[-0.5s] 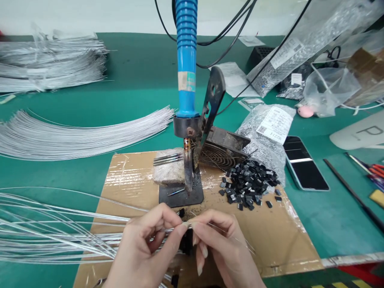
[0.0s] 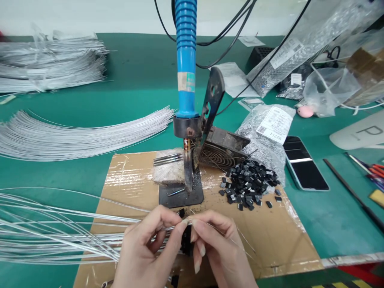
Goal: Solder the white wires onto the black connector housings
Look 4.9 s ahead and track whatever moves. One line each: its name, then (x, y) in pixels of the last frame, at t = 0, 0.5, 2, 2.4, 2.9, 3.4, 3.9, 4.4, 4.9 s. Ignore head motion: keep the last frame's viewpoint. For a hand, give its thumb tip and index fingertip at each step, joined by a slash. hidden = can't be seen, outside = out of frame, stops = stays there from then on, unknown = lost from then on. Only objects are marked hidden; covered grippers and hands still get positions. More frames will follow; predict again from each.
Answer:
thin solder wire: (228, 234) (228, 235) (228, 236) (229, 236) (229, 235) (227, 237) (242, 236) (245, 237) (234, 235)
black connector housing: hidden hidden hidden hidden hidden hidden hidden (227, 193) (201, 216)
left hand: (186, 222)/(182, 234) (183, 217)/(181, 231) (181, 220)/(181, 227) (185, 221)/(184, 227) (186, 222)/(186, 227) (183, 219)/(181, 227) (183, 217)/(182, 218) (184, 220)/(182, 226) (182, 220)/(181, 222)
right hand: (195, 220)/(189, 230) (197, 217)/(187, 224) (196, 219)/(190, 226) (196, 218)/(191, 230) (197, 218)/(193, 230) (195, 219)/(188, 225) (223, 194)/(221, 190) (226, 196)/(222, 200) (200, 207)/(199, 216)

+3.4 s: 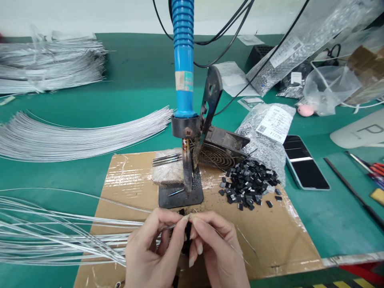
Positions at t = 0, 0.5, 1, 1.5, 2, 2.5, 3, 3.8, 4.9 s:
pair of white wires: (102, 220) (105, 221) (104, 222) (107, 220) (108, 218) (109, 217) (109, 215) (107, 212) (107, 205)
thin solder wire: (227, 238) (242, 236) (245, 237) (234, 235) (230, 234) (229, 233) (228, 233) (224, 229) (222, 233)
black connector housing: hidden hidden (227, 193) (200, 216) (196, 219) (196, 218) (196, 218) (192, 204) (191, 198)
left hand: (183, 219)/(181, 227) (182, 217)/(182, 218) (183, 220)/(182, 227) (182, 221)/(180, 223) (187, 221)/(187, 231) (188, 219)/(188, 229) (190, 218)/(189, 228) (185, 204)/(183, 212) (185, 199)/(186, 206)
right hand: (195, 219)/(187, 226) (222, 194)/(221, 190) (225, 196)/(222, 200) (200, 208)/(198, 216) (195, 211)/(195, 220) (196, 210)/(196, 219) (198, 209)/(196, 217) (216, 209)/(218, 231) (204, 209)/(210, 227)

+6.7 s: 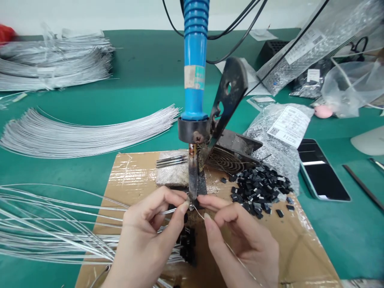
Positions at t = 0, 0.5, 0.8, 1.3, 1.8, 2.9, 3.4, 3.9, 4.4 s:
pair of white wires: (105, 210) (104, 210) (104, 210) (105, 210) (103, 211) (103, 212) (103, 212) (103, 212) (98, 220)
thin solder wire: (228, 246) (228, 247) (227, 246) (227, 245) (226, 247) (226, 246) (226, 245) (226, 246) (240, 242)
black connector housing: (196, 204) (196, 204) (196, 204) (196, 205) (196, 206) (196, 207) (196, 207) (196, 207) (190, 215)
left hand: (186, 206)/(187, 213) (187, 204)/(188, 212) (186, 206)/(188, 214) (186, 205)/(187, 213) (186, 207)/(188, 214) (186, 207)/(188, 215) (186, 208)/(187, 215) (187, 207)/(190, 216) (178, 213)/(179, 224)
right hand: (208, 216)/(214, 238) (207, 216)/(213, 238) (207, 216)/(211, 237) (206, 218)/(211, 237) (205, 218)/(210, 237) (206, 219)/(207, 234) (205, 220)/(207, 234) (206, 218)/(208, 232) (224, 206)/(224, 217)

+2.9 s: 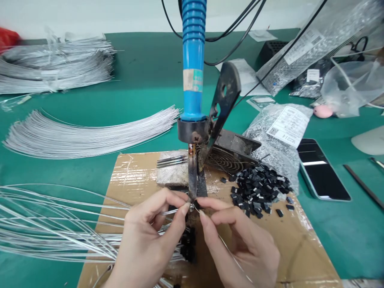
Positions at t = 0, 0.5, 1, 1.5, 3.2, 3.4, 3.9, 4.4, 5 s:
pair of white wires: (105, 210) (105, 210) (105, 211) (100, 219) hidden hidden hidden hidden hidden
thin solder wire: (225, 244) (225, 243) (225, 244) (240, 240) hidden (277, 247) (235, 254) (228, 256) (256, 247)
black connector housing: (196, 206) (196, 206) (196, 206) (190, 214) hidden hidden hidden hidden hidden
pair of white wires: hidden hidden hidden hidden (56, 151) (54, 221) (103, 230) (96, 220) (105, 217)
left hand: (186, 206)/(188, 214) (186, 207)/(187, 214) (187, 206)/(190, 215) (178, 212)/(179, 223) (99, 144)/(106, 155) (101, 203)/(100, 225) (137, 232)/(131, 253) (168, 248)/(173, 227) (193, 230)/(184, 244)
right hand: (206, 218)/(207, 232) (205, 219)/(207, 232) (205, 217)/(208, 231) (223, 205)/(224, 217) unknown

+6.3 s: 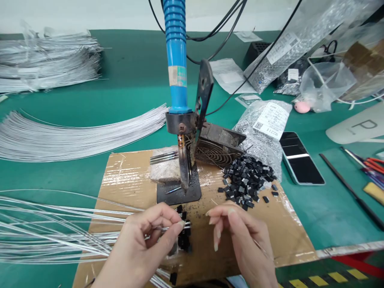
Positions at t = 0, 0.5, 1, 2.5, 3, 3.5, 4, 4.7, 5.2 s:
thin solder wire: (243, 230) (227, 238) (222, 232) (224, 236) (225, 234) (224, 234) (225, 233) (227, 229) (228, 231)
left hand: (187, 223)/(180, 232) (187, 223)/(182, 235) (188, 226)/(180, 240) (186, 219)/(181, 234) (182, 218)/(178, 226) (185, 224)/(181, 232) (188, 223)/(183, 234) (186, 226)/(184, 236) (182, 225)/(183, 231)
right hand: (225, 208)/(210, 217) (194, 224)/(187, 226) (194, 224)/(188, 231) (195, 221)/(187, 223) (191, 221)/(187, 224) (193, 222)/(190, 229) (195, 223)/(191, 232) (196, 224)/(193, 236) (197, 220)/(192, 232)

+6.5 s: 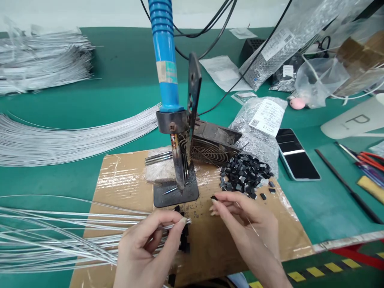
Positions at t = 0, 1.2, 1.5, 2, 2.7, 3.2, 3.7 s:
thin solder wire: (252, 226) (240, 236) (234, 239) (233, 239) (230, 236) (221, 233) (220, 228)
black connector housing: (214, 198) (202, 218) (195, 222) (194, 223) (194, 211) (189, 201) (186, 195)
left hand: (179, 222)/(180, 226) (181, 226)/(181, 228) (191, 225)/(188, 236) (190, 226)/(187, 234) (186, 212)/(183, 220) (180, 205)/(180, 212) (176, 199)/(178, 206)
right hand: (217, 202)/(213, 198) (202, 216)/(197, 214) (195, 216)/(191, 221) (194, 218)/(190, 222) (223, 211)/(213, 204) (207, 210)/(209, 227) (201, 205)/(206, 221)

